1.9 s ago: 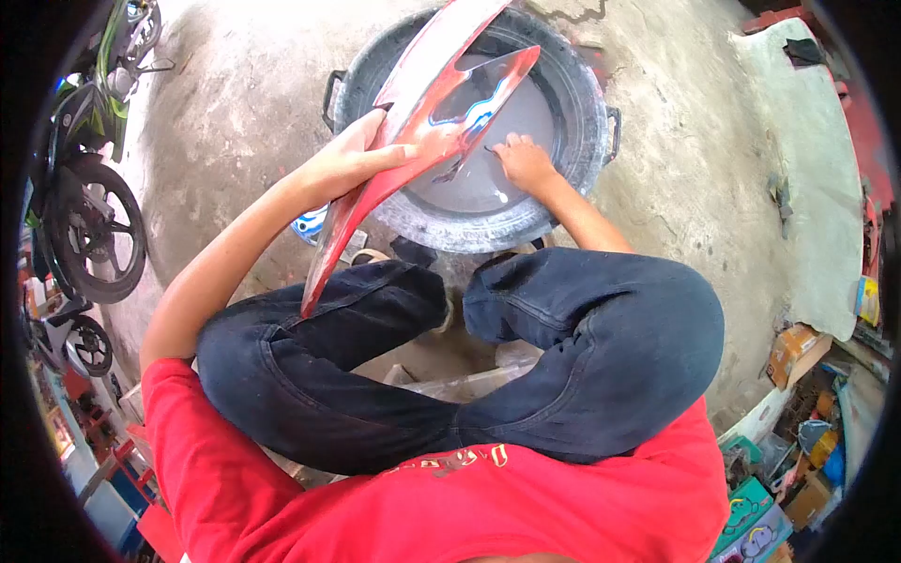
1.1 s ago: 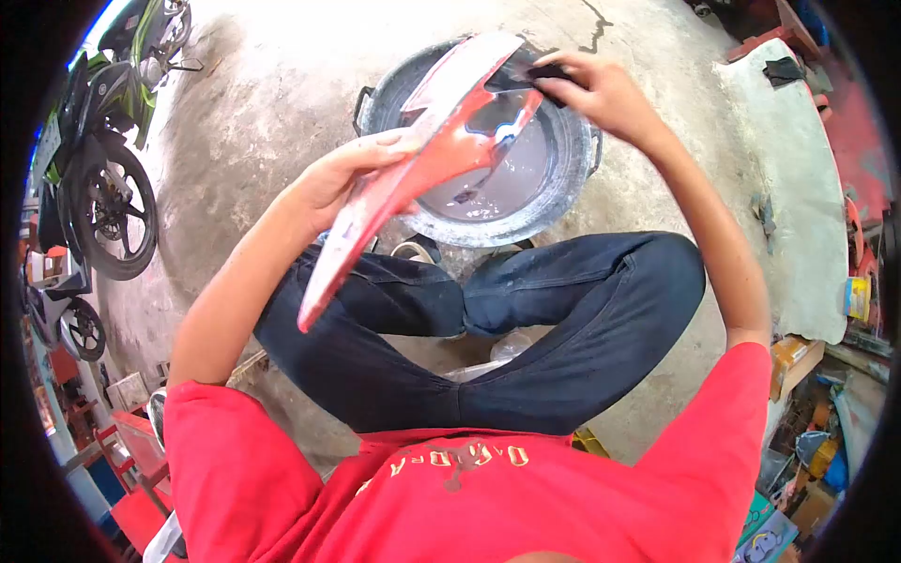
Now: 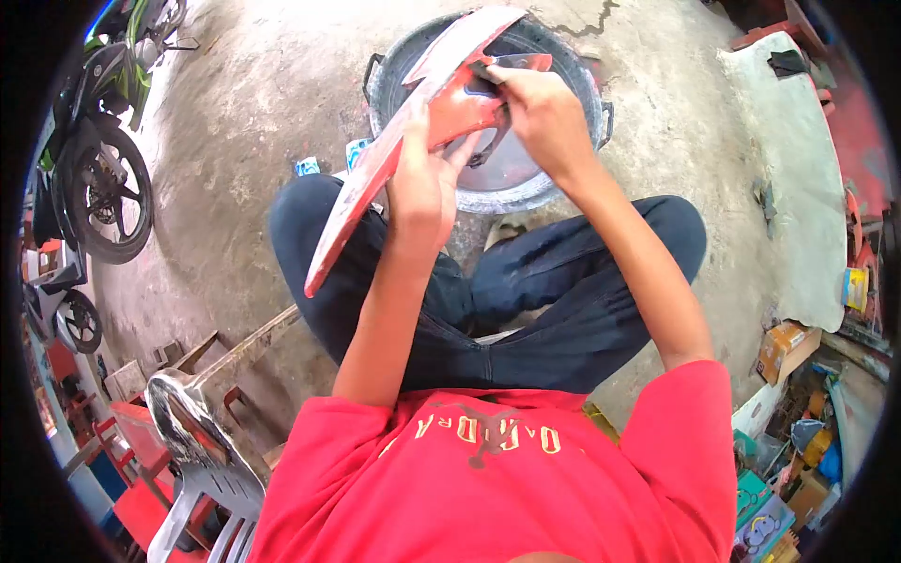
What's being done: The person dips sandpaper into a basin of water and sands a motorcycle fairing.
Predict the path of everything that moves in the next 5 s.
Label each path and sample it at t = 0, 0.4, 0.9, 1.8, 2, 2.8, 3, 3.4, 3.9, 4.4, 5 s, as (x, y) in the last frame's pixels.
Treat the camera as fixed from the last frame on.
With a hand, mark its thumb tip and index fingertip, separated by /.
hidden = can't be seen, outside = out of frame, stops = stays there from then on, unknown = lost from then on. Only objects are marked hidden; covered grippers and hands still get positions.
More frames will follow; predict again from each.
red and white motorcycle fairing: (429, 110) (422, 111) (438, 105) (399, 110) (387, 138) (385, 160) (389, 153) (393, 157) (392, 158) (386, 166) (382, 168)
black sandpaper piece: (484, 76) (473, 88) (489, 70) (448, 85) (424, 105) (407, 146) (416, 132) (446, 109) (435, 123) (412, 137) (383, 137)
left hand: (409, 104)/(433, 85) (375, 112)/(423, 93) (403, 116)/(437, 92) (344, 133)/(364, 87) (347, 171)/(345, 139) (333, 193)/(350, 165) (342, 191)/(352, 167) (348, 191)/(353, 160) (351, 194)/(362, 151) (345, 198)/(357, 152) (357, 200)/(386, 157)
right hand: (504, 89)/(490, 66) (496, 119)/(483, 98) (510, 98)/(501, 74) (488, 118)/(466, 81) (472, 130)/(438, 99) (448, 169)/(425, 137) (468, 140)/(442, 114) (481, 141)/(453, 112) (476, 131)/(457, 104) (454, 158)/(426, 132) (434, 149)/(396, 131)

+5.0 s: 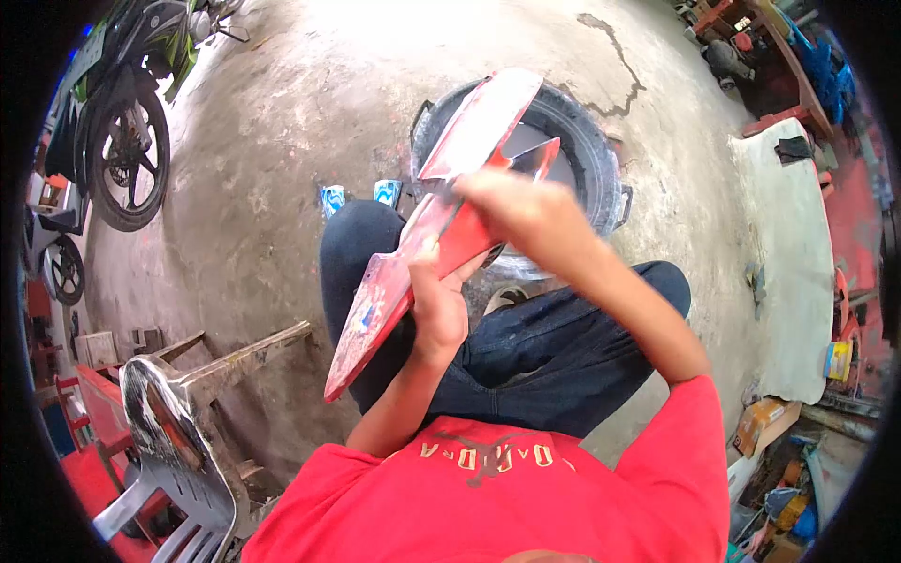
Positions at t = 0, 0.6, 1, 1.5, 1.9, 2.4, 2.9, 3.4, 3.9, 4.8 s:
red and white motorcycle fairing: (441, 218) (460, 216) (456, 221) (458, 215) (459, 217) (470, 213) (447, 211) (488, 195) (473, 198) (455, 201)
black sandpaper piece: (449, 190) (469, 177) (479, 176) (489, 199) (527, 167) (548, 147) (478, 196) (509, 162) (495, 184) (475, 203)
left hand: (415, 243)/(443, 208) (432, 245)/(436, 214) (428, 239)/(439, 198) (428, 234)/(433, 196) (428, 231)/(433, 193) (431, 234)/(433, 196) (416, 231)/(419, 194) (466, 195)/(478, 159) (456, 201)/(466, 169) (440, 195)/(456, 164)
right hand: (492, 212)/(464, 187) (507, 201)/(487, 176) (510, 204)/(490, 175) (519, 222)/(502, 197) (538, 192)/(532, 167) (546, 158)/(542, 146) (508, 226)/(494, 195) (537, 183)/(524, 156) (526, 214)/(511, 183) (509, 230)/(490, 199)

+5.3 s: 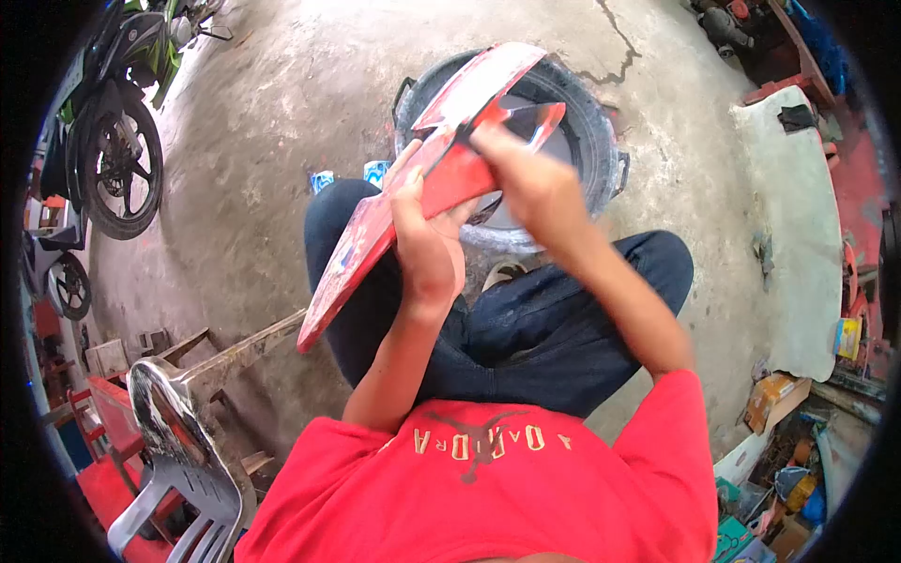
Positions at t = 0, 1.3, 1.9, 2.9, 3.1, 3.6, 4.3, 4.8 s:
black sandpaper piece: (466, 134) (457, 144) (473, 109) (437, 187) (469, 143) (504, 122) (453, 155) (445, 160)
right hand: (500, 170)/(480, 137) (491, 185)/(476, 147) (499, 142)/(488, 108) (480, 215)/(461, 181) (503, 178)/(490, 151) (510, 146)/(505, 129) (480, 182)/(475, 161) (488, 191)/(464, 157)

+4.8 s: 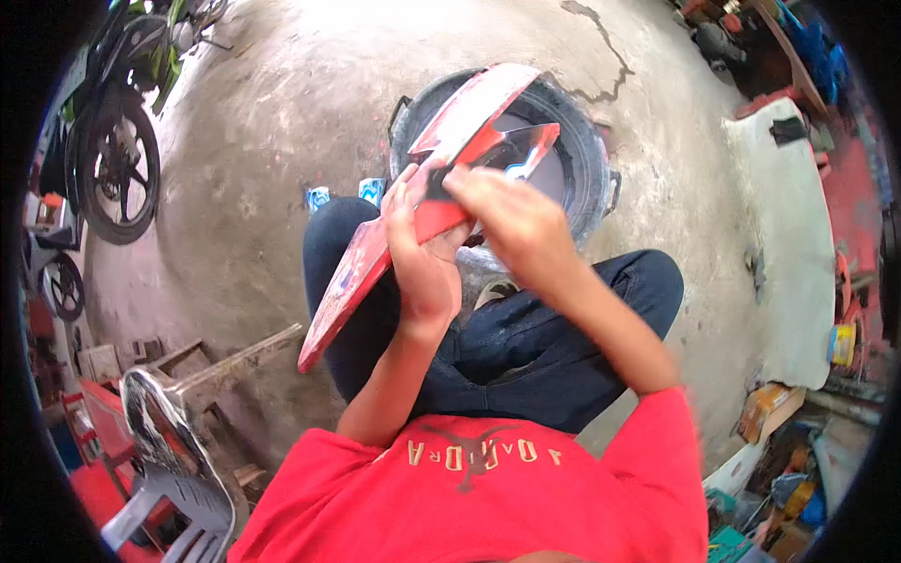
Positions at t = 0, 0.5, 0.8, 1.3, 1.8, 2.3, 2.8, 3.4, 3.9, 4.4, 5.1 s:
black sandpaper piece: (439, 183) (453, 155) (438, 175) (470, 143) (477, 135) (460, 146) (440, 175) (471, 136) (447, 167) (436, 200) (491, 135)
right hand: (481, 214)/(457, 180) (490, 187)/(468, 152) (475, 199)/(455, 173) (499, 174)/(486, 147) (503, 172)/(490, 141) (488, 180)/(478, 151) (478, 200)/(462, 168) (497, 163)/(482, 137) (482, 200)/(468, 168) (472, 226)/(459, 193) (510, 162)/(500, 132)

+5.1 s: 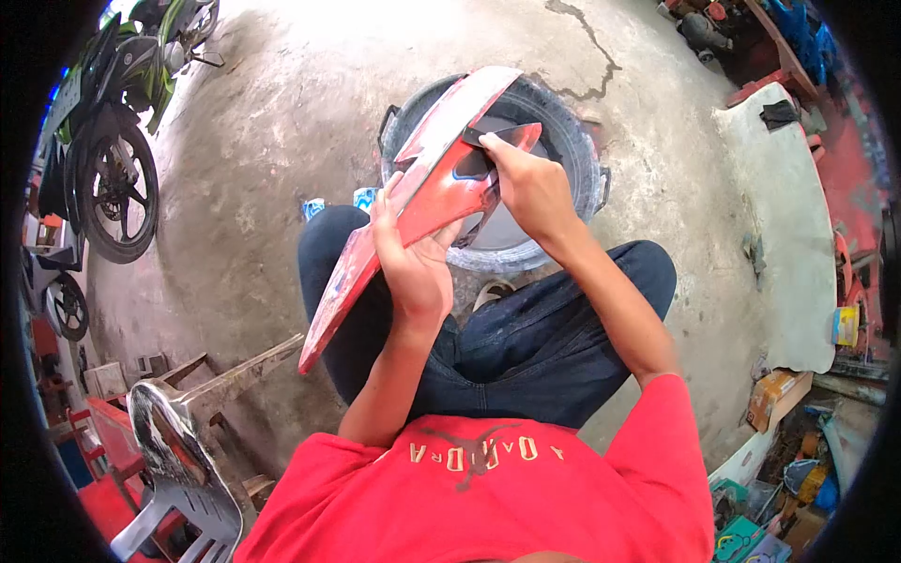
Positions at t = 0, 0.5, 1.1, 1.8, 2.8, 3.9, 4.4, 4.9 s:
black sandpaper piece: (473, 138) (438, 181) (446, 168) (477, 135) (447, 174) (548, 164) (495, 219) (572, 138)
right hand: (493, 163)/(482, 135) (475, 195)/(459, 170) (482, 190)/(467, 162) (498, 166)/(485, 140) (486, 189)/(466, 171) (548, 163)/(546, 168) (493, 215)/(495, 211) (554, 132)/(564, 132)

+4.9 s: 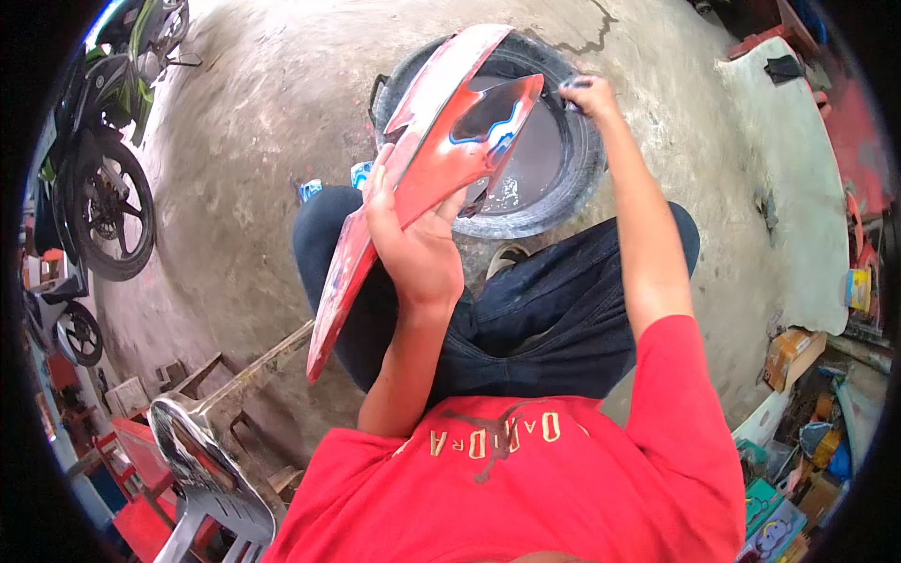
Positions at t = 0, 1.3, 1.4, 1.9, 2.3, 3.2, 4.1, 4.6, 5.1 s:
black sandpaper piece: (574, 93) (419, 150) (438, 125) (424, 153) (439, 121) (424, 150) (450, 106) (447, 104) (464, 86)
left hand: (375, 177)/(396, 137) (406, 185)/(438, 164) (406, 195)/(421, 164) (393, 195)/(383, 163) (399, 189)/(402, 154) (378, 186)/(395, 154) (370, 185)/(380, 156) (381, 191)/(380, 164) (393, 188)/(390, 165)
right hand: (555, 88)/(565, 86) (467, 159)/(431, 143) (481, 137)/(453, 119) (478, 147)/(442, 132) (483, 149)/(453, 127) (484, 148)/(440, 129) (493, 141)/(464, 113) (485, 132)/(459, 108) (493, 113)/(472, 84)

